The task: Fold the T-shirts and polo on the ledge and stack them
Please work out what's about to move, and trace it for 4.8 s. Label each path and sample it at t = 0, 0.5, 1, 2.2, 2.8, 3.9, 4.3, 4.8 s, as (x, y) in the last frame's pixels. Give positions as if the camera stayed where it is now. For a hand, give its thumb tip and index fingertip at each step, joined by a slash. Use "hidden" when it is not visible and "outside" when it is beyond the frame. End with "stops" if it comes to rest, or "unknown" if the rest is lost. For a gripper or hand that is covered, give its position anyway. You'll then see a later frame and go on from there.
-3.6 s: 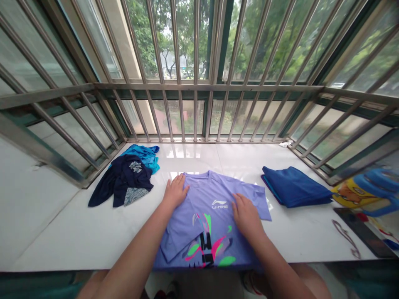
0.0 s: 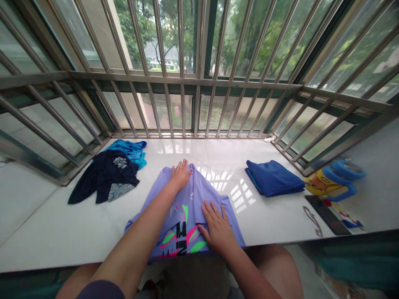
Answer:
lavender printed T-shirt: (187, 214) (182, 216) (183, 214) (185, 217) (184, 228) (188, 216) (189, 215) (188, 227)
left hand: (189, 171)/(188, 163) (120, 228)/(126, 217) (126, 221)/(134, 218) (173, 173)/(170, 173) (143, 239)/(152, 234) (174, 179)/(175, 172) (165, 171)/(164, 171) (140, 228)/(147, 227)
right hand: (199, 226)/(200, 206) (198, 224)/(194, 207) (172, 235)/(169, 222) (201, 172)/(203, 174) (220, 246)/(206, 236) (204, 180)/(204, 170) (214, 171)/(214, 169) (230, 235)/(221, 230)

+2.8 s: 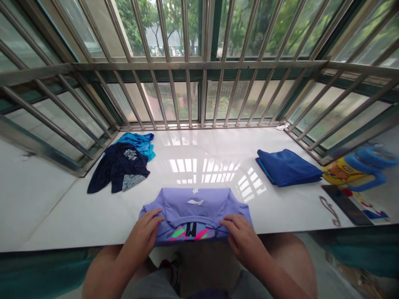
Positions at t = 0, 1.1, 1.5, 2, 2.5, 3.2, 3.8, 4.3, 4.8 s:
lavender printed T-shirt: (195, 216) (199, 205) (199, 203) (200, 215) (202, 212) (201, 208) (204, 209) (204, 211) (204, 207)
left hand: (157, 225)/(166, 221) (183, 170)/(184, 163) (174, 162)/(173, 162) (154, 215)/(160, 215) (180, 205)/(180, 190) (165, 186)/(164, 184) (165, 193)/(164, 190) (169, 191)/(168, 181) (165, 182)/(164, 173)
right hand: (232, 233)/(218, 223) (213, 171)/(213, 161) (223, 161)/(223, 159) (242, 223)/(232, 219) (228, 201)/(225, 188) (229, 185)/(230, 178) (235, 191)/(228, 189) (228, 195)/(225, 184) (235, 177)/(236, 167)

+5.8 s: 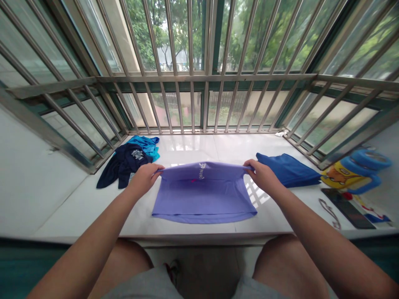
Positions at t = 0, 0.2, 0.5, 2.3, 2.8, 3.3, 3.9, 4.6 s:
lavender printed T-shirt: (204, 191) (204, 201) (203, 204) (214, 192) (278, 157) (282, 164) (287, 167) (287, 167)
navy T-shirt with patterned shoulders: (124, 164) (124, 164) (124, 164) (124, 164) (124, 164) (124, 164) (126, 166) (142, 188)
left hand: (161, 173)/(164, 172) (154, 211)/(163, 209) (149, 221)/(153, 215) (148, 206)/(146, 214) (148, 206)/(145, 214) (148, 206)/(145, 214) (146, 188)/(148, 186) (179, 222)/(176, 207)
right hand: (246, 170)/(243, 169) (256, 204)/(248, 203) (250, 206)/(256, 204) (230, 167)/(229, 171) (290, 139)/(287, 138) (306, 152)/(328, 149) (232, 206)/(238, 194) (229, 210)/(227, 201)

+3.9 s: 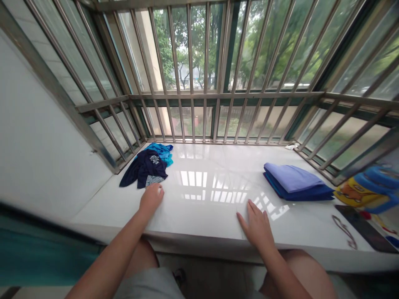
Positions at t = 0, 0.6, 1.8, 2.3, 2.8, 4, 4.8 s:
navy T-shirt with patterned shoulders: (145, 169) (158, 190) outside outside outside (200, 212) (203, 215)
left hand: (161, 190)/(162, 189) (189, 224)/(187, 210) outside (165, 279)/(171, 277) (143, 260)/(151, 236) (162, 195)/(155, 192) (186, 195)/(185, 185)
right hand: (240, 214)/(246, 203) (236, 218)/(235, 209) outside outside (290, 259)/(290, 255) (197, 209)/(199, 195) (197, 210)/(199, 196)

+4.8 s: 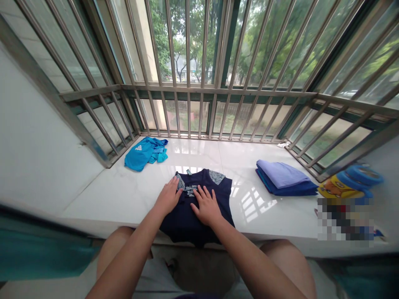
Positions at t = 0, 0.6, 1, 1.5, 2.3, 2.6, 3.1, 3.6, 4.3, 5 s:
navy T-shirt with patterned shoulders: (196, 209) (197, 208) (195, 209) (194, 207) (195, 214) (196, 215) (198, 207) (200, 205) (199, 209) (203, 196)
left hand: (180, 190)/(180, 180) (184, 191)/(184, 179) (184, 190)/(184, 178) (180, 178)/(176, 174) (161, 209)/(170, 205) (182, 203)/(184, 190) (186, 181)/(186, 172) (182, 171)/(182, 169) (166, 214)/(176, 206) (191, 195)/(190, 183)
right hand: (190, 205)/(193, 190) (223, 183)/(228, 182) (210, 190)/(206, 188) (210, 180)/(213, 175) (229, 216)/(218, 208) (210, 211)/(208, 196) (211, 185)/(209, 177) (217, 174)/(218, 171) (226, 220)/(217, 209) (220, 189)/(213, 181)

